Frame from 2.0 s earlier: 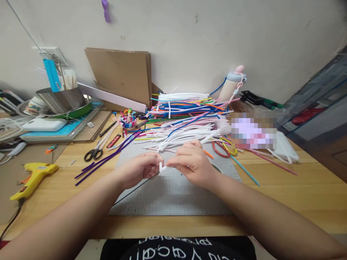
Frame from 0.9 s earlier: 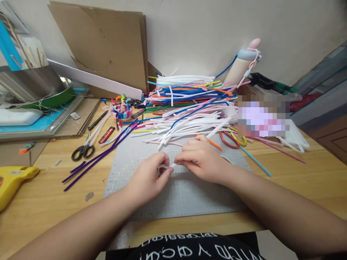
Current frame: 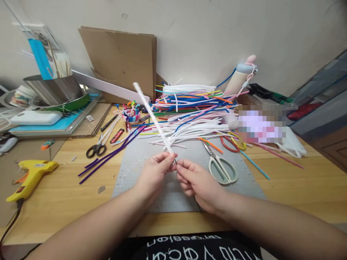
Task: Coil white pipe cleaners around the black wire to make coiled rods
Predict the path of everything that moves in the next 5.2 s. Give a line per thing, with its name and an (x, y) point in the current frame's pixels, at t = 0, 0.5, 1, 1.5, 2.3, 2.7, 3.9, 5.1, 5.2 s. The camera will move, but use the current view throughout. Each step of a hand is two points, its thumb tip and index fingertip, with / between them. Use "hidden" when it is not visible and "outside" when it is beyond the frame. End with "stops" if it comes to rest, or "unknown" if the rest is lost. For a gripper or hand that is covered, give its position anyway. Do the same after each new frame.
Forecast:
black wire with white coiled pipe cleaner: (168, 147) (167, 150) (168, 154) (168, 154) (168, 154) (167, 154) (167, 154) stops
left hand: (178, 155)/(177, 158) (175, 157)/(174, 163) (175, 157)/(175, 156) (177, 156)/(174, 160) (177, 157)/(174, 159) (175, 156)/(174, 159) (167, 147)/(169, 151) (179, 161)/(177, 162) (180, 162)/(177, 164)

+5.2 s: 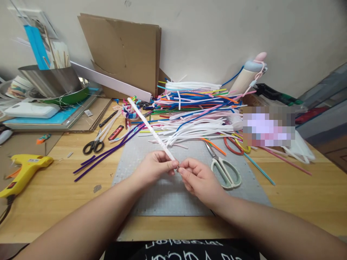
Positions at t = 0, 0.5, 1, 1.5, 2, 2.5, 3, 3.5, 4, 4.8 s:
black wire with white coiled pipe cleaner: (170, 156) (172, 154) (165, 146) (166, 145) (165, 147) (167, 151) (169, 151) (169, 153) (167, 151) (166, 151)
left hand: (182, 164)/(178, 165) (178, 160)/(175, 163) (179, 159)/(175, 164) (176, 159)/(175, 161) (177, 157)/(173, 161) (177, 158)/(175, 159) (177, 161)/(176, 158) (178, 161)/(176, 160) (178, 160)/(175, 164) (180, 163)/(176, 167)
right hand: (178, 167)/(179, 174) (178, 166)/(178, 171) (185, 169)/(184, 172) (182, 166)/(184, 172) (178, 167)/(180, 167) (180, 168)/(181, 172) (181, 166)/(181, 171) (181, 167)/(178, 173) (177, 169)/(176, 175) (175, 171)/(177, 173)

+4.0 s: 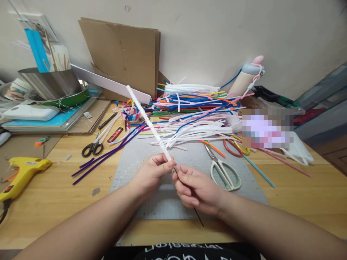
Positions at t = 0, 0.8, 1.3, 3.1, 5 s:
black wire with white coiled pipe cleaner: (166, 154) (166, 153) (168, 157) (161, 151) (156, 154)
left hand: (177, 163)/(175, 166) (180, 165)/(175, 169) (180, 165)/(174, 171) (170, 160)/(163, 165) (159, 161)/(158, 167)
right hand: (176, 172)/(175, 178) (175, 174)/(176, 176) (178, 172)/(184, 179) (179, 160)/(178, 169) unknown

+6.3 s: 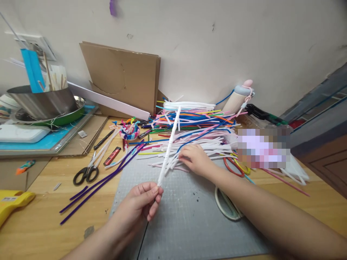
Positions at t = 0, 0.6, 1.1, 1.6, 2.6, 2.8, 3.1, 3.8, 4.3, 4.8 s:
black wire with white coiled pipe cleaner: (160, 181) (157, 185) (167, 196) (169, 205) (171, 200) (171, 200) (176, 204) (210, 234) (209, 231) (195, 219)
white pipe cleaner: (182, 156) (180, 153) (173, 207) (171, 210) (174, 208) (174, 208) (180, 208) (209, 199) (212, 215) (236, 206)
left hand: (162, 189)/(162, 196) (158, 192)/(161, 195) (167, 205)/(167, 210) (168, 208)/(169, 215) (171, 215)/(171, 219) (171, 219)/(169, 222) (171, 230)/(171, 234) (176, 244)/(175, 252) (172, 232)/(173, 242) (170, 230)/(172, 239)
right hand: (181, 159)/(180, 160) (182, 156)/(177, 156) (176, 205)/(176, 205) (176, 205)/(177, 211) (174, 206)/(177, 205) (179, 207)/(178, 207) (176, 206)/(178, 207) (215, 189)/(210, 185) (216, 215)/(207, 200) (185, 220)/(184, 227)

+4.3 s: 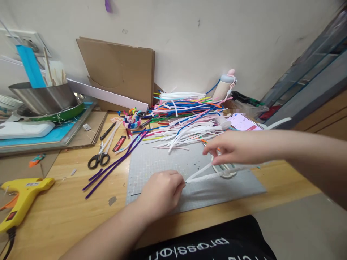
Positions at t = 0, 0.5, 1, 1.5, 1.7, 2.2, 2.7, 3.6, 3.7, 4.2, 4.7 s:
black wire with white coiled pipe cleaner: (209, 177) (198, 172) (184, 159) (211, 168) (226, 201) (192, 175) (183, 153) (203, 168) (203, 166) (188, 147) (171, 156)
white pipe cleaner: (210, 165) (226, 154) (184, 173) (187, 179) (197, 187) (188, 175) (182, 170) (170, 162) (161, 158) (169, 143) (205, 142)
left hand: (182, 184)/(183, 191) (180, 182)/(182, 189) (180, 170)/(178, 179) (186, 192)/(186, 198) (190, 205)/(188, 210) (177, 181)/(178, 187) (179, 168)/(175, 176) (186, 187)/(187, 193) (188, 184)/(187, 189) (179, 167)/(177, 175) (174, 171)/(180, 183)
right hand: (213, 163)/(206, 158) (191, 174)/(190, 178) (188, 175)/(191, 181) (187, 178)/(190, 181) (202, 184)/(204, 190) (192, 177)/(190, 180) (188, 172)/(187, 178) (170, 175)/(170, 176) (171, 169)/(166, 165) (186, 164)/(177, 156) (170, 161)/(167, 153)

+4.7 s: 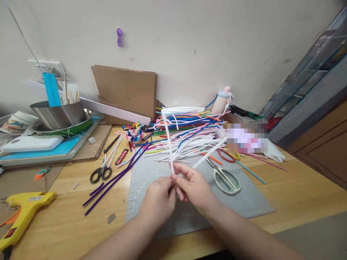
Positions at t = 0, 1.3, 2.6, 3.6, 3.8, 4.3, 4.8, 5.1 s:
black wire with white coiled pipe cleaner: (172, 170) (198, 171) (188, 183) (187, 185) (186, 185) (187, 185) (192, 182) (199, 181)
white pipe cleaner: (205, 157) (182, 154) (183, 161) (182, 162) (178, 159) (205, 157) (210, 143) (187, 138)
left hand: (175, 186)/(182, 200) (188, 192)/(186, 199) (175, 188)/(176, 192) (174, 186)/(175, 191) (175, 187)/(174, 190) (174, 185)/(174, 190) (177, 184)/(178, 186) (180, 182)/(181, 185)
right hand: (172, 175)/(169, 167) (181, 175)/(177, 176) (184, 186)/(179, 187) (184, 187)/(179, 185) (183, 187)/(177, 184) (184, 186)/(177, 187) (186, 184)/(182, 185) (191, 183)/(183, 183)

